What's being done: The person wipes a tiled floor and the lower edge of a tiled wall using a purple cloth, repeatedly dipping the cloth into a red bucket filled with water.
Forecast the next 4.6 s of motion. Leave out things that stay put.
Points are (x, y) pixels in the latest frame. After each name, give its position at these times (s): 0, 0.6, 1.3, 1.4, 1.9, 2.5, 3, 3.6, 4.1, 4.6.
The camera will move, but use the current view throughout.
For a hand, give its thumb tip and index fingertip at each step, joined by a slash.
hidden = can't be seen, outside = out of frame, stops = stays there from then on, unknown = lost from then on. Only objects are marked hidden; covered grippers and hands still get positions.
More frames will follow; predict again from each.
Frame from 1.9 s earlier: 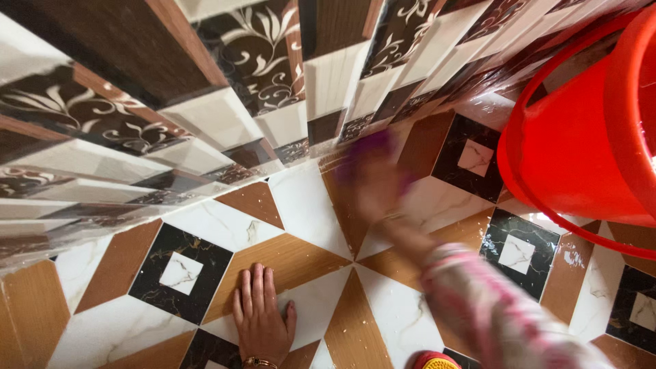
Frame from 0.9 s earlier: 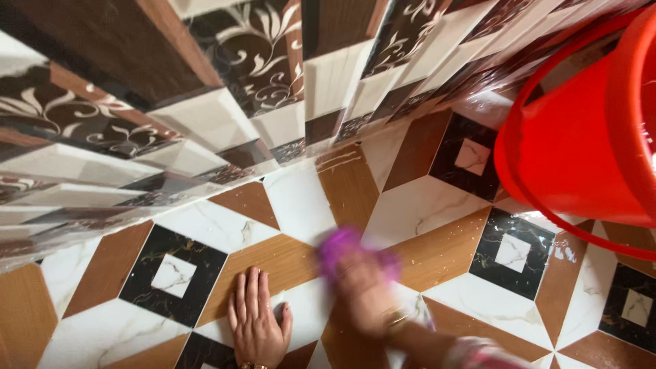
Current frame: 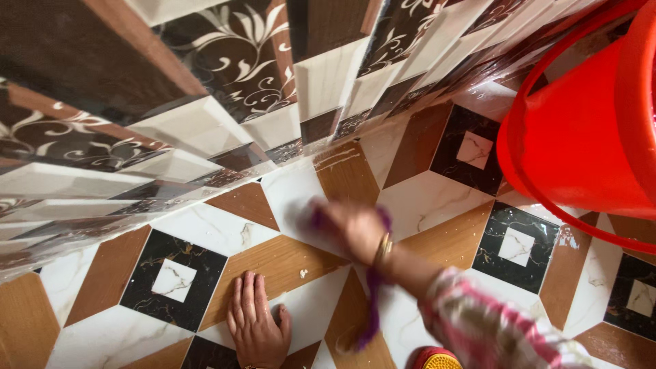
purple cloth: (359, 228) (370, 187) (364, 182) (365, 189) (372, 203) (368, 190) (376, 221) (362, 213) (352, 214) (348, 232)
left hand: (280, 305)/(255, 275) (280, 304)/(256, 274) (280, 301)/(257, 271) (280, 301)/(256, 271) (282, 300)/(259, 267) (321, 281)/(314, 247) (326, 280)/(316, 244) (324, 281)/(315, 245) (319, 277)/(309, 243) (311, 273)/(294, 242)
right hand: (330, 226)/(321, 210) (328, 170)/(324, 166) (331, 174)/(322, 165) (333, 179)/(323, 168) (336, 186)/(329, 178) (335, 169)/(330, 164) (342, 180)/(339, 177) (333, 184)/(335, 185) (329, 175)/(328, 173) (322, 198)/(324, 195)

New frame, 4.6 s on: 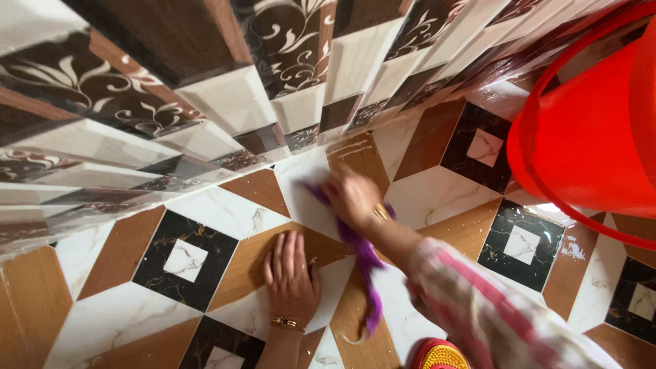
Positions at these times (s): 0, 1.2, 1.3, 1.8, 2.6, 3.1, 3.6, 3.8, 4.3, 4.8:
purple cloth: (351, 225) (461, 236) (467, 202) (382, 158) (362, 185) (327, 177) (312, 173) (336, 171) (342, 167) (339, 162)
right hand: (326, 191)/(328, 189) (404, 238)/(399, 233) (426, 188)/(424, 182) (360, 177)/(347, 167) (348, 162)/(344, 157) (334, 148)/(341, 149) (332, 143)/(339, 141) (355, 131)/(360, 129) (358, 129)/(358, 131) (353, 132)/(353, 134)

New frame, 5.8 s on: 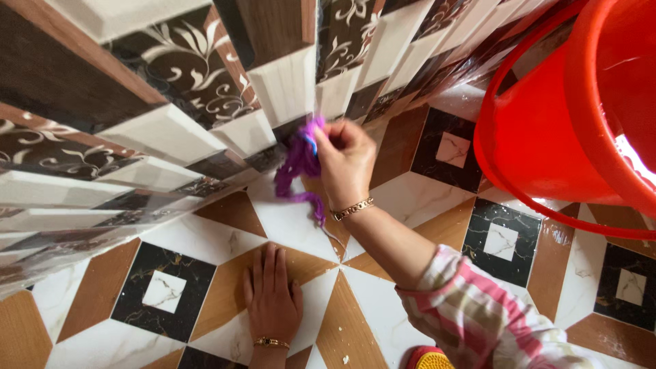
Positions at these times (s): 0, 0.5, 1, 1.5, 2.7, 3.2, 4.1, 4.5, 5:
purple cloth: (301, 159) (309, 209) (385, 154) (422, 149) (304, 239) (304, 266) (323, 270) (354, 268) (365, 236)
left hand: (293, 282)/(278, 250) (296, 279)/(270, 250) (293, 277)/(266, 249) (292, 277)/(267, 248) (271, 275)/(254, 250) (206, 306)/(175, 285) (313, 294)/(298, 268) (358, 297)/(340, 253) (375, 256)/(369, 229)
right hand: (313, 131)/(317, 137) (277, 218)/(267, 205) (359, 161)/(351, 139) (392, 138)/(385, 130) (300, 275)/(273, 257) (285, 305)/(264, 284) (327, 294)/(321, 264) (375, 280)/(359, 252) (389, 248)/(383, 221)

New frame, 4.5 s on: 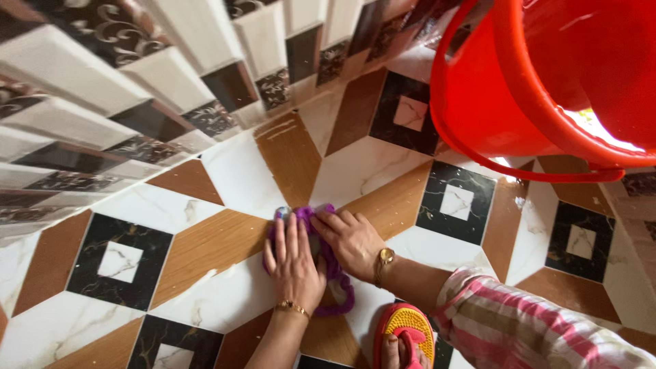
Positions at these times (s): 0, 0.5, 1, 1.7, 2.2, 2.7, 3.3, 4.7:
purple cloth: (313, 236) (325, 205) (322, 213) (329, 208) (342, 258) (339, 260) (340, 263) (365, 229)
left hand: (319, 265)/(299, 222) (336, 224)/(329, 199) (335, 240)/(325, 213) (336, 224)/(326, 188) (329, 265)/(327, 232) (325, 233)/(320, 211) (321, 237)/(319, 221) (318, 246)/(315, 216)
right hand: (333, 246)/(316, 219) (349, 215)/(343, 190) (342, 223)/(337, 198) (347, 210)/(339, 185) (347, 256)/(338, 228) (339, 229)/(334, 204) (337, 235)/(333, 217) (380, 209)/(373, 186)

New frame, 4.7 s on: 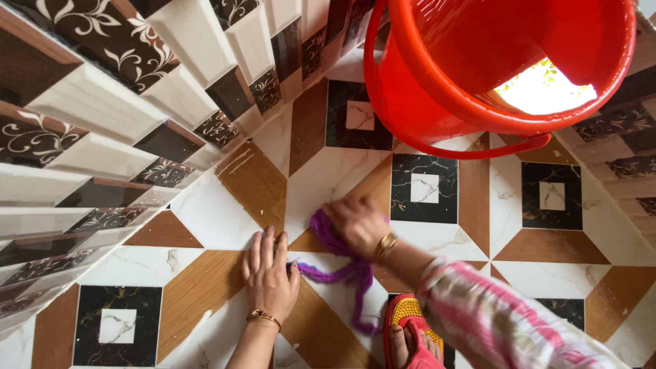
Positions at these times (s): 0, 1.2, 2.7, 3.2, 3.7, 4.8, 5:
purple cloth: (336, 238) (292, 221) (304, 185) (265, 311) (202, 215) (269, 243) (266, 175)
left hand: (293, 265)/(284, 236) (264, 268)/(241, 238) (240, 263)/(222, 241) (179, 284)/(153, 261) (180, 291)/(141, 277) (169, 292)/(140, 284) (179, 289)/(133, 287)
right hand: (347, 214)/(336, 193) (297, 238)/(286, 199) (295, 185)/(276, 170) (271, 312)/(244, 299) (205, 239)/(184, 206) (273, 258)/(266, 254) (261, 193)/(256, 179)

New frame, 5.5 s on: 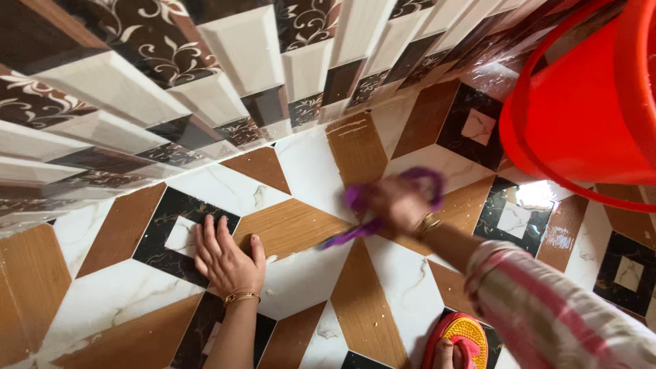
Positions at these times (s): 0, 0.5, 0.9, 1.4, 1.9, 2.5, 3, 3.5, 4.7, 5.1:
purple cloth: (390, 197) (303, 255) (290, 249) (318, 259) (296, 218) (297, 198) (342, 169) (216, 242) (333, 311) (235, 342)
left hand: (253, 235)/(221, 216) (251, 234)/(222, 217) (270, 208)/(265, 201) (351, 246)/(358, 219) (339, 194)/(342, 169) (334, 174)/(332, 152) (368, 159)/(375, 129) (242, 216)/(219, 199) (330, 263)/(313, 240) (237, 311)/(228, 287)
right hand: (372, 206)/(363, 201) (282, 252)/(277, 237) (317, 234)/(325, 224) (373, 207)/(374, 174) (375, 206)/(374, 172) (375, 207)/(374, 174) (383, 175)/(397, 142) (288, 209)/(277, 186) (322, 219)/(304, 202) (342, 260)/(330, 227)

